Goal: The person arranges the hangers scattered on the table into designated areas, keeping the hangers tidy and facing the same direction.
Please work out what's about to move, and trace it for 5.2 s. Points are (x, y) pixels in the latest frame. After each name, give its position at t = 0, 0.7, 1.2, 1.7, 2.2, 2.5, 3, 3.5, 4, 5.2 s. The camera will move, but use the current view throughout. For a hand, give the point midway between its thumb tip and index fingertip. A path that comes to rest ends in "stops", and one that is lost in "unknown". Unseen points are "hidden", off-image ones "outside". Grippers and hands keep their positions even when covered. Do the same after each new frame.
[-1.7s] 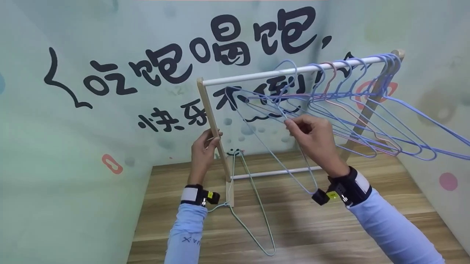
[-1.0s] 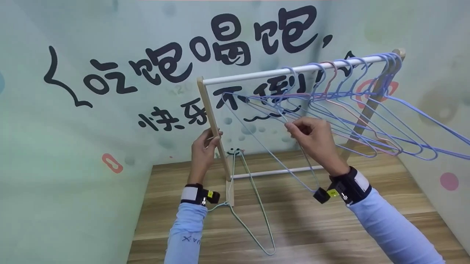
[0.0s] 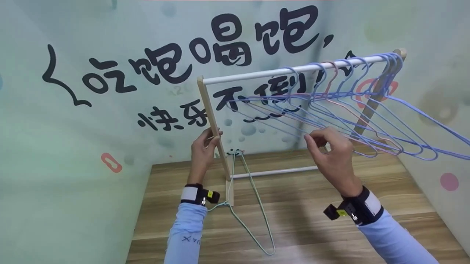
right hand: (305, 133) (264, 172) (246, 191) (243, 204) (240, 207) (238, 209) (236, 212) (236, 214) (237, 212) (243, 213)

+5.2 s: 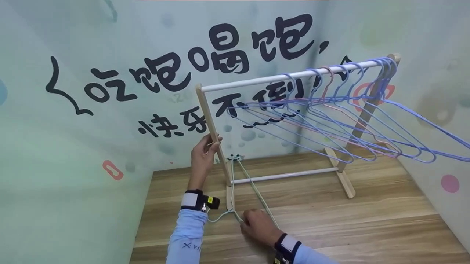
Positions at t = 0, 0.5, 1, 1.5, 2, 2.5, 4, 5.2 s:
mint green wire hanger: (250, 210) (257, 206) (261, 200) (263, 192) (265, 185) (267, 177) (271, 143) (266, 136)
right hand: (244, 219) (251, 212) (257, 206) (260, 195) (266, 183) (271, 173) (282, 135) (276, 127)

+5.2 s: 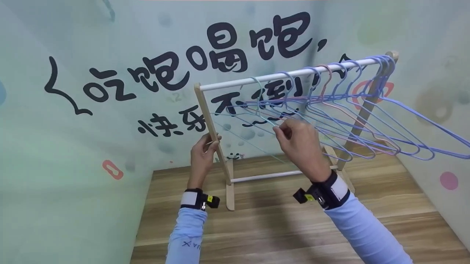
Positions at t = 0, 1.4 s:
right hand: (275, 125) (269, 152)

